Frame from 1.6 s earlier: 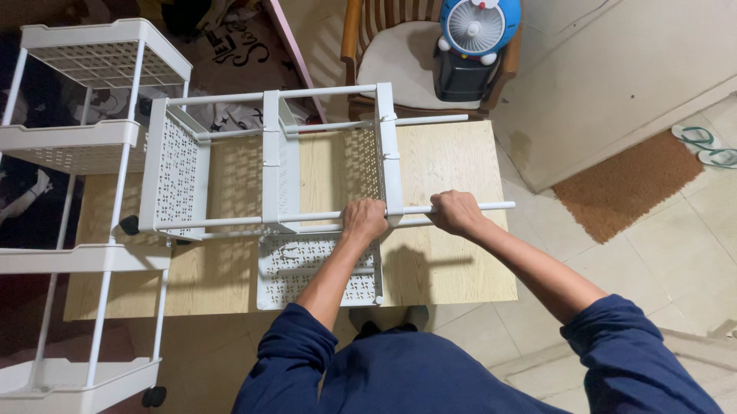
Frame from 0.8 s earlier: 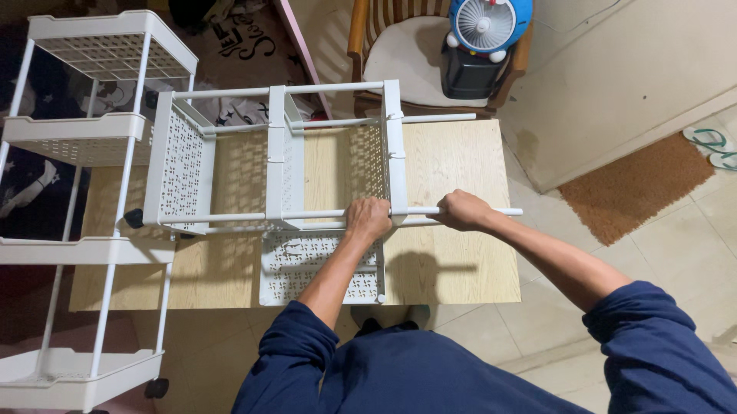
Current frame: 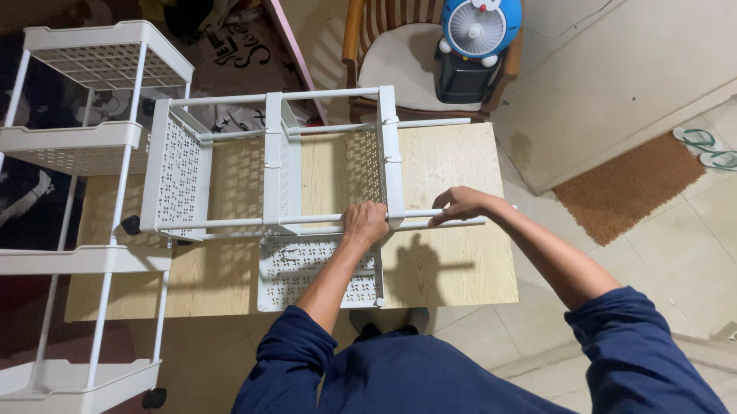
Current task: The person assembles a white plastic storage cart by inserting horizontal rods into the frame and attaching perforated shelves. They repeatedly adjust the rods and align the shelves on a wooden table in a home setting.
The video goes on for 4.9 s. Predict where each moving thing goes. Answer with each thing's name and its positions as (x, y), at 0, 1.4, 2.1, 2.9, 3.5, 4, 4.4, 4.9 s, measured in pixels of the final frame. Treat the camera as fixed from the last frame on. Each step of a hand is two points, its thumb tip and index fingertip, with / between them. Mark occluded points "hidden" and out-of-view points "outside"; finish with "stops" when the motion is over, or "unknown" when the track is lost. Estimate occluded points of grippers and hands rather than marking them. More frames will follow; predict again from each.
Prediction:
right hand: (433, 226)/(437, 214) (441, 225)/(447, 221) (437, 205)/(450, 215) (442, 232)/(458, 236) (442, 204)/(458, 215) (436, 227)/(442, 209) (440, 228)/(459, 234) (441, 204)/(460, 216)

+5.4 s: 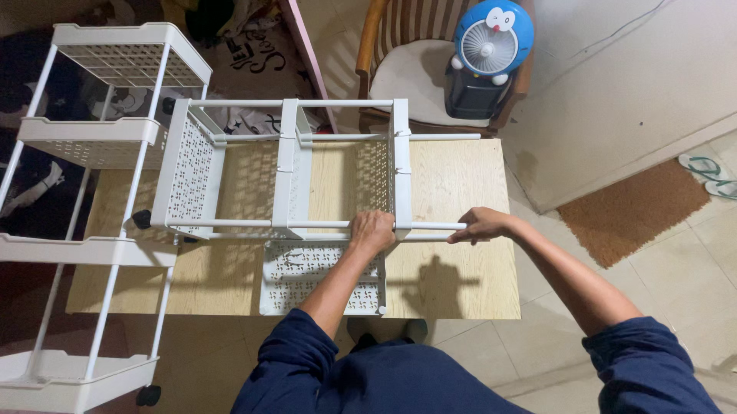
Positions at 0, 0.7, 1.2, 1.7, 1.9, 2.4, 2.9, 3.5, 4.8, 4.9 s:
left hand: (381, 229)/(383, 232) (383, 228)/(386, 228) (382, 228)/(385, 230) (380, 228)/(384, 229) (380, 228)/(383, 228) (379, 228)/(384, 228) (380, 227)/(384, 227) (381, 227)/(384, 228) (385, 232)/(385, 218) (389, 232)/(387, 212)
right hand: (450, 243)/(461, 240) (460, 215)/(477, 227) (456, 230)/(474, 241) (456, 233)/(477, 243) (456, 234)/(484, 232) (458, 237)/(476, 239) (458, 234)/(472, 241) (457, 237)/(474, 233) (478, 230)/(492, 231) (479, 231)/(492, 231)

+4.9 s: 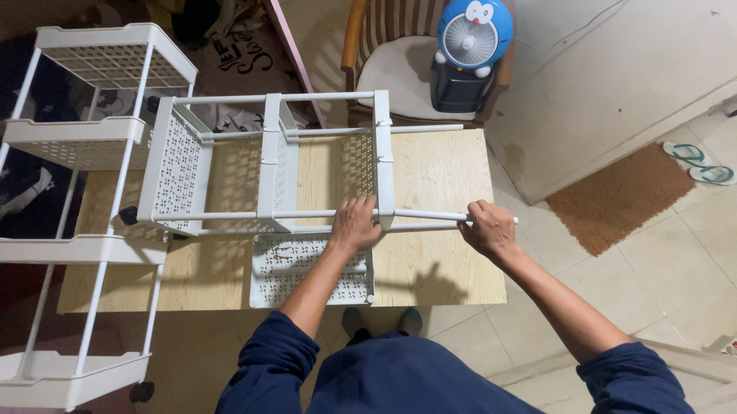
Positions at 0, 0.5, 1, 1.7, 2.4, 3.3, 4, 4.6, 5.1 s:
white rod: (455, 216) (459, 221) (449, 224) (417, 245) (313, 270) (302, 295) (304, 296) (316, 296) (316, 296)
left hand: (375, 224)/(372, 204) (418, 232)/(418, 210) (416, 229)/(418, 217) (393, 254)/(394, 240) (284, 279)/(289, 267) (274, 300)/(284, 293) (275, 299)/(285, 293) (271, 300)/(272, 287) (291, 276)/(289, 258)
right hand: (462, 218)/(473, 218) (464, 223)/(475, 222) (471, 235)/(479, 225) (450, 253)/(449, 247) (345, 281)/(341, 273) (324, 300)/(321, 298) (327, 300)/(327, 297) (328, 297)/(330, 286) (338, 265)/(342, 253)

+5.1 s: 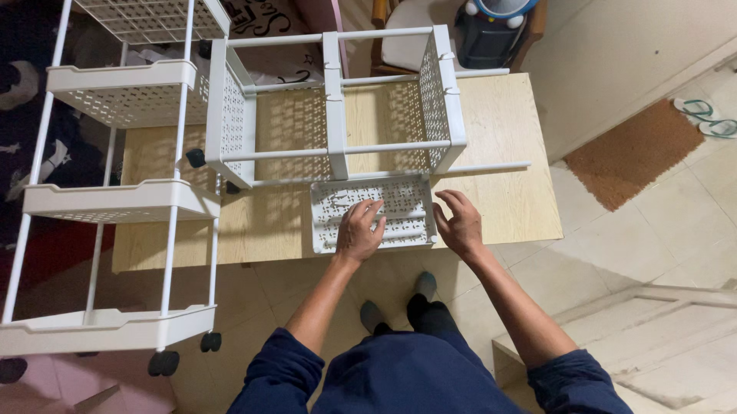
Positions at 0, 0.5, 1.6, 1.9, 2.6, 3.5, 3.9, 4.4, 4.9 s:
left hand: (383, 219)/(380, 201) (407, 162)/(397, 143) (419, 135)/(397, 136) (427, 98)/(403, 99) (435, 139)/(413, 141) (437, 126)/(407, 137) (439, 114)/(408, 130) (438, 120)/(405, 124) (441, 123)/(437, 120)
right hand: (434, 204)/(437, 194) (465, 158)/(473, 140) (471, 134)/(467, 130) (480, 126)/(468, 139) (482, 96)/(472, 119) (479, 62)/(466, 83) (475, 58)/(465, 74) (477, 57)/(473, 74) (481, 68)/(479, 89)

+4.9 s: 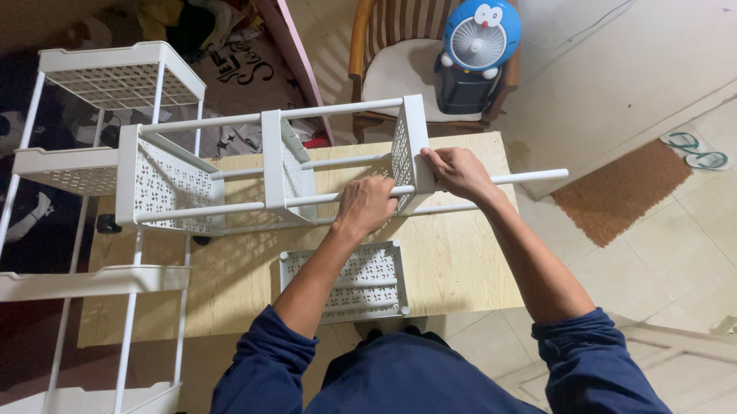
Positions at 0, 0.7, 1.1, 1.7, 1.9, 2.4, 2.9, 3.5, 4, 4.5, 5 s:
left hand: (390, 197)/(387, 195) (401, 186)/(401, 201) (399, 188)/(401, 201) (397, 190)/(399, 202) (400, 193)/(403, 201) (394, 192)/(399, 201) (400, 191)/(404, 196) (398, 193)/(401, 204) stops
right hand: (424, 150)/(427, 164) (459, 207)/(477, 209) (452, 200)/(472, 201) (454, 181)/(469, 192) (452, 195)/(468, 193) (458, 200)/(474, 203) (462, 176)/(479, 192) (459, 205)/(464, 200) (459, 195)/(469, 201) (453, 186)/(469, 192) (463, 215)/(491, 219)

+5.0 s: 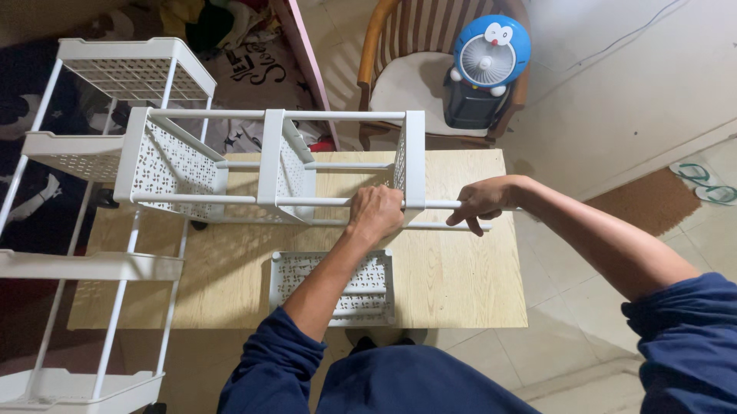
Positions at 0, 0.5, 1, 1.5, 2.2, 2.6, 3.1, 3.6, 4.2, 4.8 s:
right hand: (449, 228)/(478, 234) (455, 195)/(473, 209) (453, 225)/(468, 226) (464, 209)/(472, 220) (455, 224)/(469, 221) (460, 223)/(479, 231) (455, 201)/(474, 209) (462, 228)/(476, 239) (461, 216)/(476, 214) (474, 223)/(492, 235)

